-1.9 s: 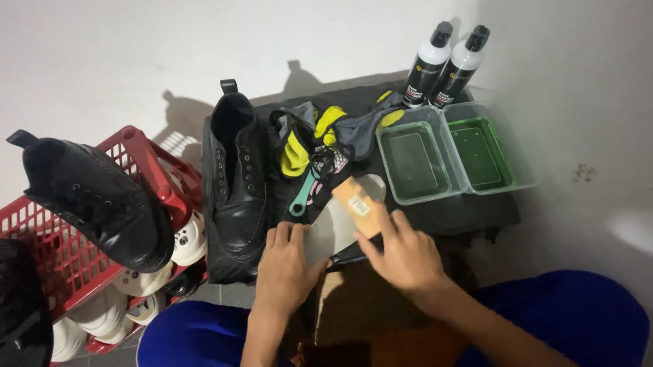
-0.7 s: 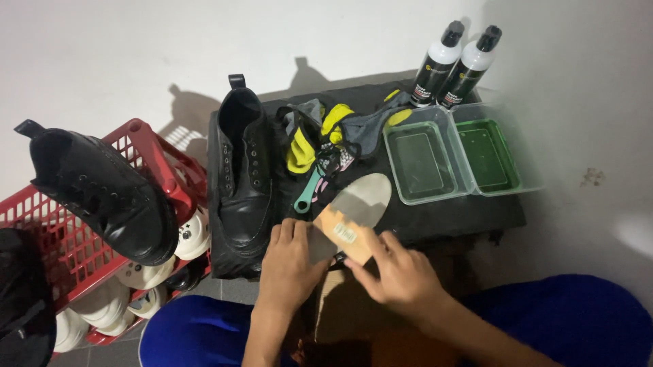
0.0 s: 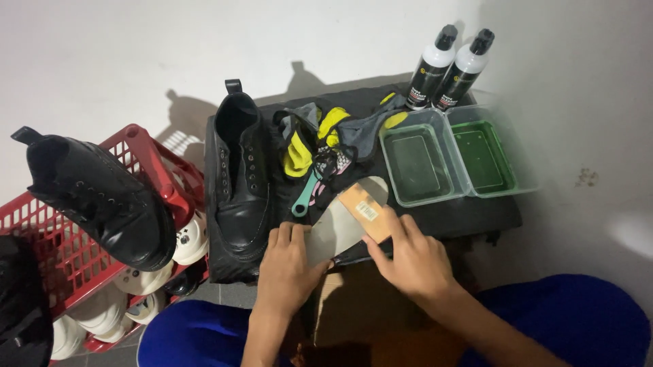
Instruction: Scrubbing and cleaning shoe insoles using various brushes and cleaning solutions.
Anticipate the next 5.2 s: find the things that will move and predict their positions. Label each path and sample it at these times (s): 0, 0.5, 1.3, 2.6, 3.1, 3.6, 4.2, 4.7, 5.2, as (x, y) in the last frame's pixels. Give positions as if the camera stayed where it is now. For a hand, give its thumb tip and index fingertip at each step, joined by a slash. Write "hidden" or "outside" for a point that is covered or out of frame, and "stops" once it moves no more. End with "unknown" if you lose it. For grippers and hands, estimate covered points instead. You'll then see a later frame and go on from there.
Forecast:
wooden scrub brush: (366, 212) (373, 212) (353, 239) (365, 232) (355, 240) (354, 240) (342, 252) (351, 255) (367, 241)
right hand: (372, 237)/(389, 207) (379, 236)/(395, 206) (361, 270)/(374, 239) (368, 262)/(383, 231) (362, 273)/(375, 236) (360, 272)/(371, 235) (353, 287)/(361, 245) (360, 289)/(370, 256) (379, 267)/(386, 234)

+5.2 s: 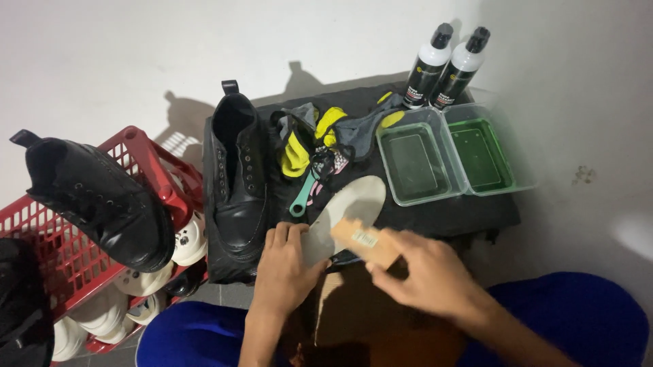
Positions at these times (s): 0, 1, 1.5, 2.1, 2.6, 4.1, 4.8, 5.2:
wooden scrub brush: (365, 242) (399, 213) (367, 249) (375, 237) (383, 230) (372, 242) (377, 237) (374, 245)
right hand: (377, 268)/(384, 234) (405, 248)/(409, 209) (375, 279)/(388, 247) (381, 268)/(398, 243) (392, 258)/(412, 235) (378, 273)/(396, 239) (385, 267)/(404, 239) (381, 275)/(395, 250)

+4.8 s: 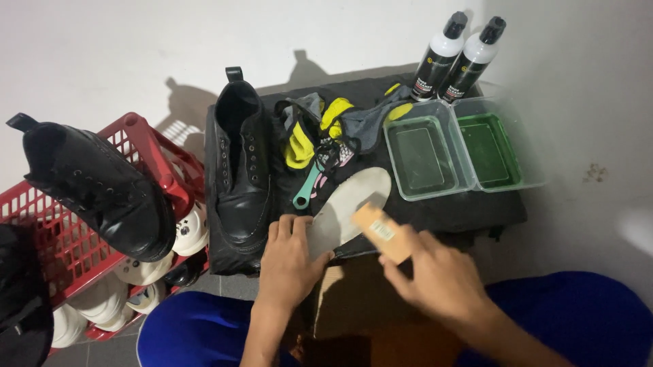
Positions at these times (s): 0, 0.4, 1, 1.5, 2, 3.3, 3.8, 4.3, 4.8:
wooden scrub brush: (382, 231) (379, 239) (391, 225) (380, 230) (371, 235) (379, 224) (377, 218) (364, 227) (360, 230)
right hand: (389, 261)/(409, 234) (385, 270)/(400, 244) (395, 254)/(417, 234) (384, 257)/(402, 231) (377, 267)/(394, 239) (387, 253)/(404, 233) (386, 245)/(402, 228) (377, 254)/(387, 235) (373, 258)/(386, 234)

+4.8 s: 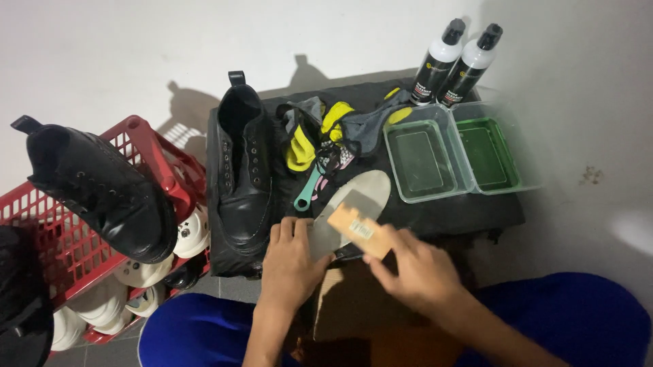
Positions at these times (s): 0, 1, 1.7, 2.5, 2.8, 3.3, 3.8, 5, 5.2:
wooden scrub brush: (360, 230) (364, 230) (384, 208) (379, 206) (363, 214) (372, 206) (372, 198) (380, 201) (360, 220)
left hand: (327, 257)/(309, 223) (328, 258)/(311, 224) (327, 258)/(311, 224) (326, 258)/(310, 223) (320, 260)/(310, 227) (321, 261)/(309, 228) (321, 263)/(310, 231) (317, 268)/(307, 234) (316, 265)/(305, 231)
right hand: (373, 259)/(386, 235) (375, 261)/(393, 240) (395, 238)/(415, 217) (389, 233)/(408, 214) (373, 245)/(388, 224) (382, 237)/(397, 224) (379, 227)/(398, 211) (387, 230)/(405, 215) (372, 250)/(384, 232)

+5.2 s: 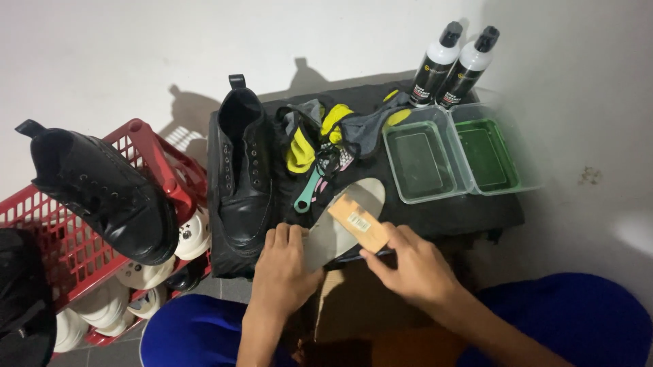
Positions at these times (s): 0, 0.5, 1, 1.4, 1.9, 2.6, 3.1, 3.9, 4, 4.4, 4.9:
wooden scrub brush: (358, 222) (370, 215) (362, 229) (372, 213) (363, 214) (360, 215) (361, 211) (344, 243) (351, 230) (345, 242) (347, 242)
right hand: (369, 253)/(382, 234) (380, 244)/(394, 233) (370, 261)/(387, 230) (375, 238)/(397, 228) (367, 241)/(386, 222) (365, 240)/(381, 224) (367, 237)/(384, 219) (354, 272)/(367, 242) (360, 255)/(375, 232) (355, 272)/(368, 243) (357, 271)/(370, 244)

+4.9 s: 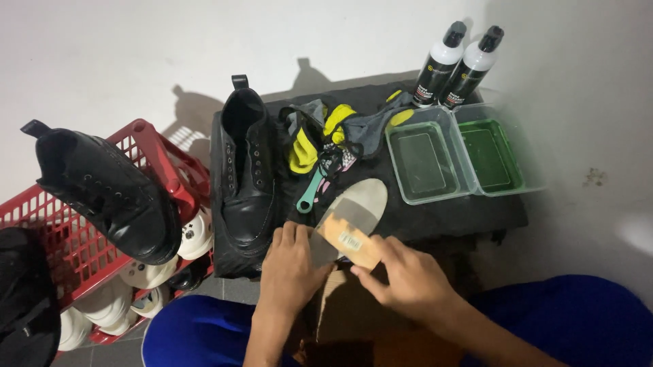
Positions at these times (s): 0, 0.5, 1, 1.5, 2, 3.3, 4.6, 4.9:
wooden scrub brush: (350, 242) (353, 241) (361, 232) (376, 218) (380, 217) (363, 240) (369, 240) (388, 218)
right hand: (360, 271)/(373, 244) (363, 271)/(378, 248) (369, 259)/(387, 243) (382, 244)/(401, 231) (387, 244)/(406, 228) (376, 268)/(391, 252) (380, 270)/(395, 249) (394, 248)/(412, 229)

